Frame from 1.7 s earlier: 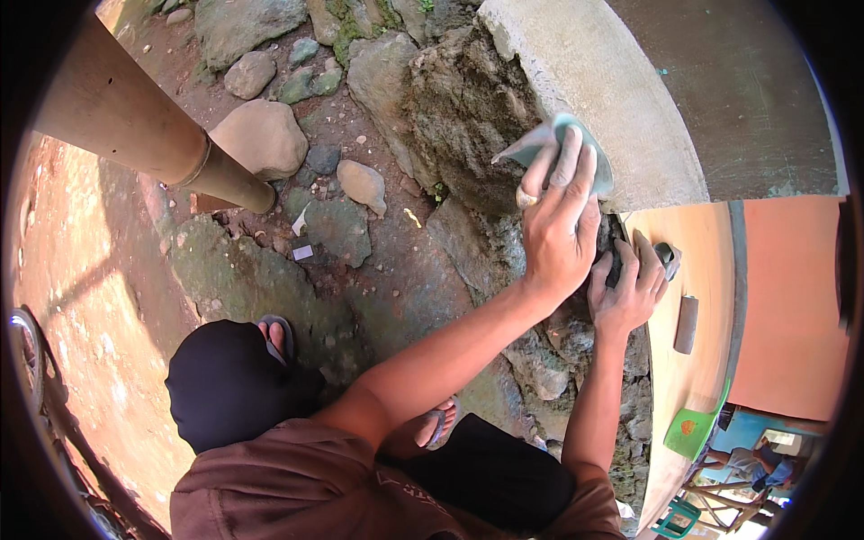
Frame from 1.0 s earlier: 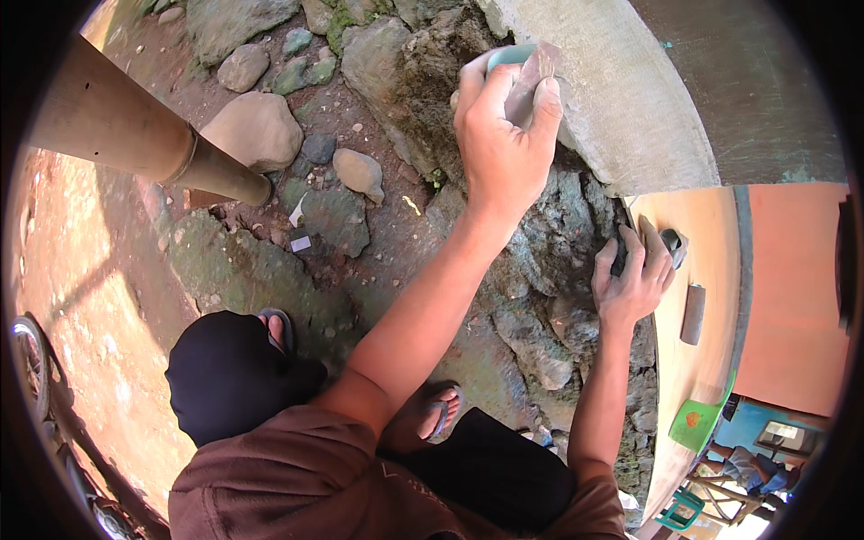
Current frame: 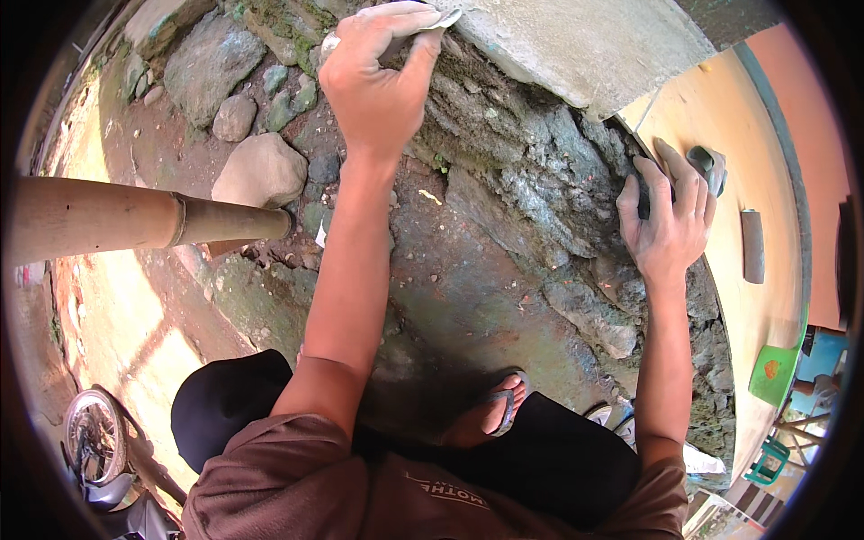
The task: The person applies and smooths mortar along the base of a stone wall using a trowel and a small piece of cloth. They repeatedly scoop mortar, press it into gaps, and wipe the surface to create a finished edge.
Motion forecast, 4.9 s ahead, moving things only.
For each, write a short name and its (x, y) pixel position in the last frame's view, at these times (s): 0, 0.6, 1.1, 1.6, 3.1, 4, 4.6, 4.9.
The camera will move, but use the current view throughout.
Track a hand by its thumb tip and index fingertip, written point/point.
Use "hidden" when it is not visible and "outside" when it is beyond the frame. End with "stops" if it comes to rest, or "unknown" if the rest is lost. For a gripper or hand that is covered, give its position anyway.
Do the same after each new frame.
curled teal-backed sandpaper sheet: (435, 22) (437, 9) (462, 23) (413, 10) (725, 250) (737, 263) stops
folded teal-backed sandpaper sheet: (707, 169) (707, 169) (707, 169) (707, 169) (717, 166) (604, 244) (635, 248) (610, 273)
left hand: (444, 27)/(448, 14) (447, 15)/outside (461, 20)/(466, 6) (434, 11)/outside (698, 160)/(711, 151) (563, 199)/(580, 174) (537, 241)/(570, 177) (561, 265)/(588, 213)
right hand: (638, 180)/(643, 160) (637, 181)/(643, 162) (637, 181)/(642, 161) (637, 180)/(642, 162) (763, 239)/(781, 240) (630, 297)/(658, 293) (659, 282)/(668, 255) (652, 299)/(638, 234)

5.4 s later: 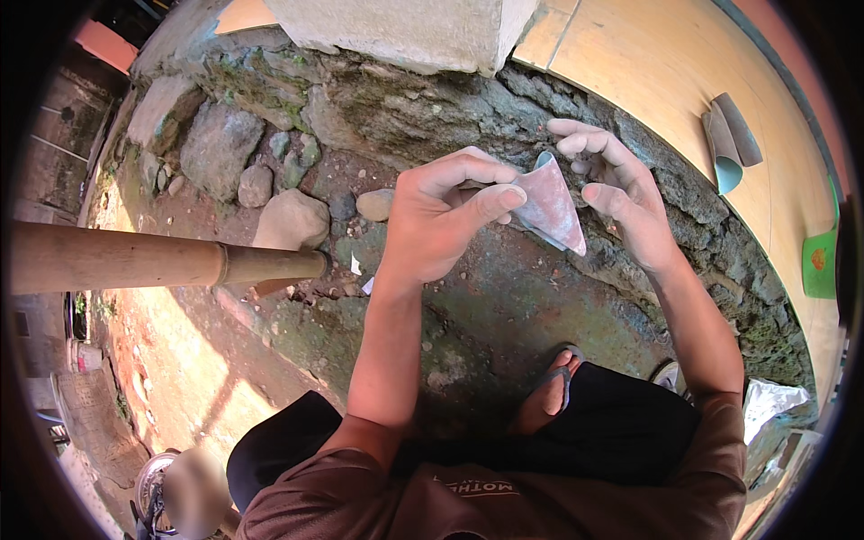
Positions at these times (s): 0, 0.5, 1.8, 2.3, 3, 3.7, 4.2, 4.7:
folded teal-backed sandpaper sheet: (548, 204) (573, 222) (548, 214) (547, 228) (396, 92) (368, 69) (425, 55) (417, 56)
left hand: (518, 198)/(519, 182) (541, 191)/(538, 180) (483, 160)/(514, 131) (509, 187)/(507, 174) (396, 68)/(375, 65) (399, 35)/(376, 33) (461, 30)/(414, 19) (442, 26)/(401, 17)
right hand: (587, 191)/(565, 144) (553, 203)/(555, 175) (542, 169)/(551, 151) (523, 184)/(532, 168) (576, 165)/(588, 150) (575, 188)/(589, 174) (564, 193)/(576, 177) (573, 194)/(582, 181)

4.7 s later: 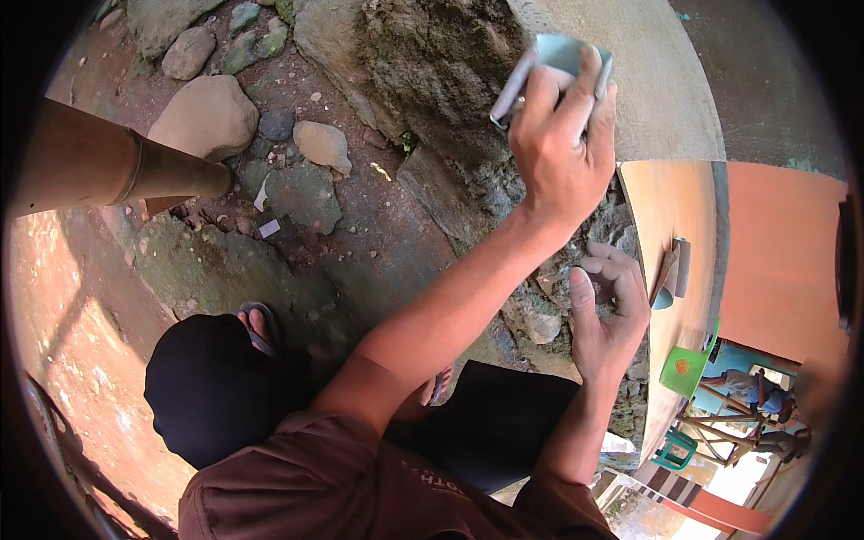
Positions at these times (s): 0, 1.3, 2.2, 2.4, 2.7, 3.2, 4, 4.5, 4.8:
folded teal-backed sandpaper sheet: (553, 73) (504, 39) (538, 70) (537, 70) (543, 81) (540, 76) (580, 112) (544, 75) (549, 84)
left hand: (610, 84)/(587, 37) (585, 37)/(573, 33) (562, 51)/(548, 48) (560, 51)/(548, 39) (563, 60)/(550, 42) (563, 63)/(534, 38) (575, 70)/(560, 74) (566, 47)/(555, 59) (568, 47)/(555, 58)
right hand: (576, 274)/(587, 267) (579, 295)/(590, 291) (577, 309)/(591, 303) stops

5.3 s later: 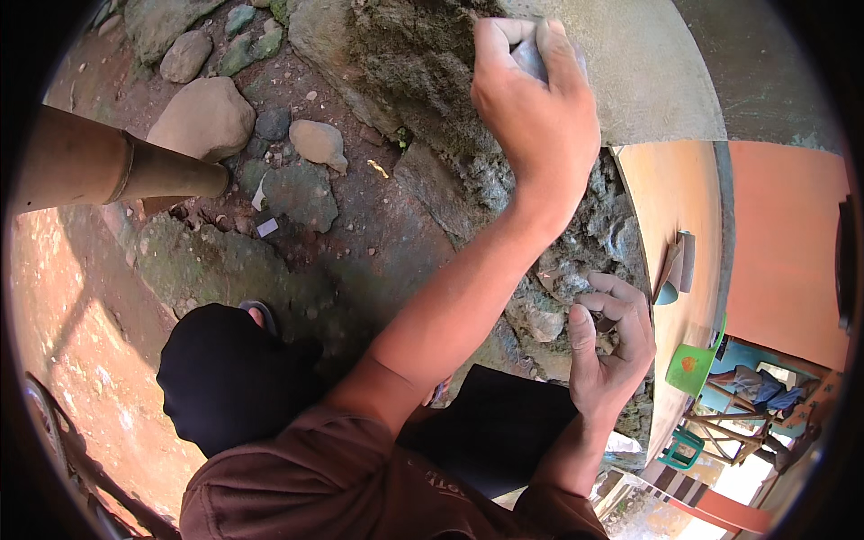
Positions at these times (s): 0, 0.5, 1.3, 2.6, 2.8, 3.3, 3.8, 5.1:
folded teal-backed sandpaper sheet: (539, 58) (564, 80) (521, 37) (547, 60) (549, 81) (560, 79) (508, 40) (529, 56)
left hand: (561, 29)/(552, 45) (568, 40)/(560, 60) (550, 18)/(543, 37) (550, 22)/(547, 42) (562, 41)/(555, 60) (563, 40)/(558, 56) (536, 13)/(530, 33) (543, 23)/(537, 42)
right hand: (574, 307)/(589, 300) (578, 307)/(594, 302) (570, 306)/(585, 300) (568, 301)/(582, 296) (566, 305)/(580, 298) (559, 297)/(572, 288) (552, 300)/(566, 290) (546, 303)/(560, 294)

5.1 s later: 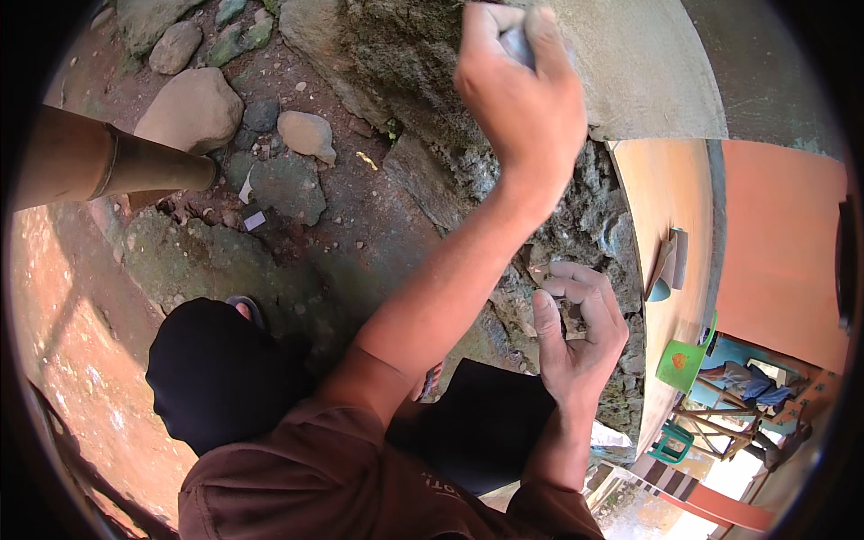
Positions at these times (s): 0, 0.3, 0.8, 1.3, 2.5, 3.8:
folded teal-backed sandpaper sheet: (521, 45) (560, 94) (498, 27) (561, 112) (547, 88) (545, 105)
left hand: (536, 11)/(530, 30) (570, 53)/(560, 67) (536, 2)/(525, 24) (573, 62)/(558, 78) (555, 43)/(550, 62) (571, 71)/(558, 87)

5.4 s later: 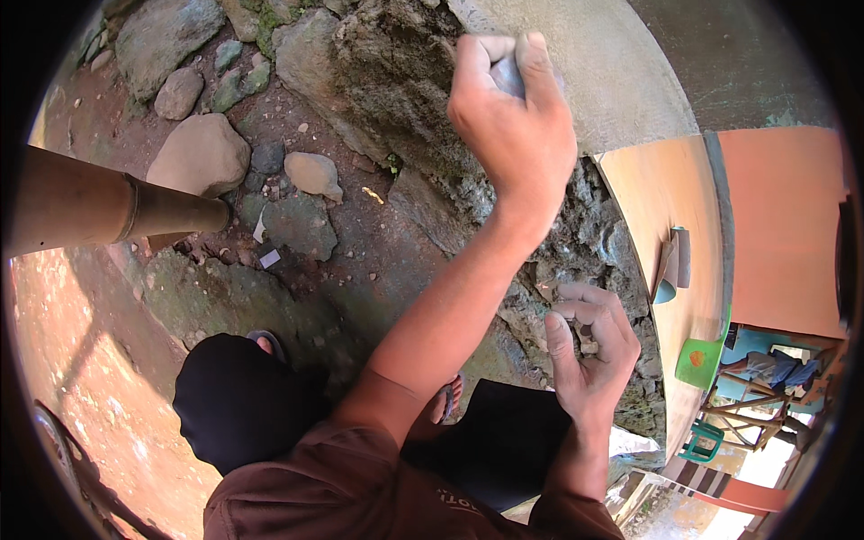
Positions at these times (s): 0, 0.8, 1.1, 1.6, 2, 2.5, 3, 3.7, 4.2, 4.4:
folded teal-backed sandpaper sheet: (513, 74) (540, 115) (489, 65) (530, 119) (537, 122) (528, 159) (476, 267) (640, 233) (662, 134) (621, 141)
left hand: (517, 25)/(509, 47) (551, 70)/(536, 88) (508, 27)/(499, 50) (548, 79)/(537, 95) (556, 82)/(543, 102) (527, 80)/(520, 99) (487, 194)/(497, 176) (523, 188)/(562, 141) (379, 178)/(390, 160) (317, 171)/(324, 152)
right hand: (549, 319)/(561, 313) (542, 314)/(553, 310) (546, 322)/(560, 315) (547, 321)/(560, 314) (539, 318)/(552, 310) (577, 319)/(596, 305) (453, 271)/(510, 185) (612, 222)/(649, 213) (637, 158)/(640, 98) (591, 164)/(585, 118)

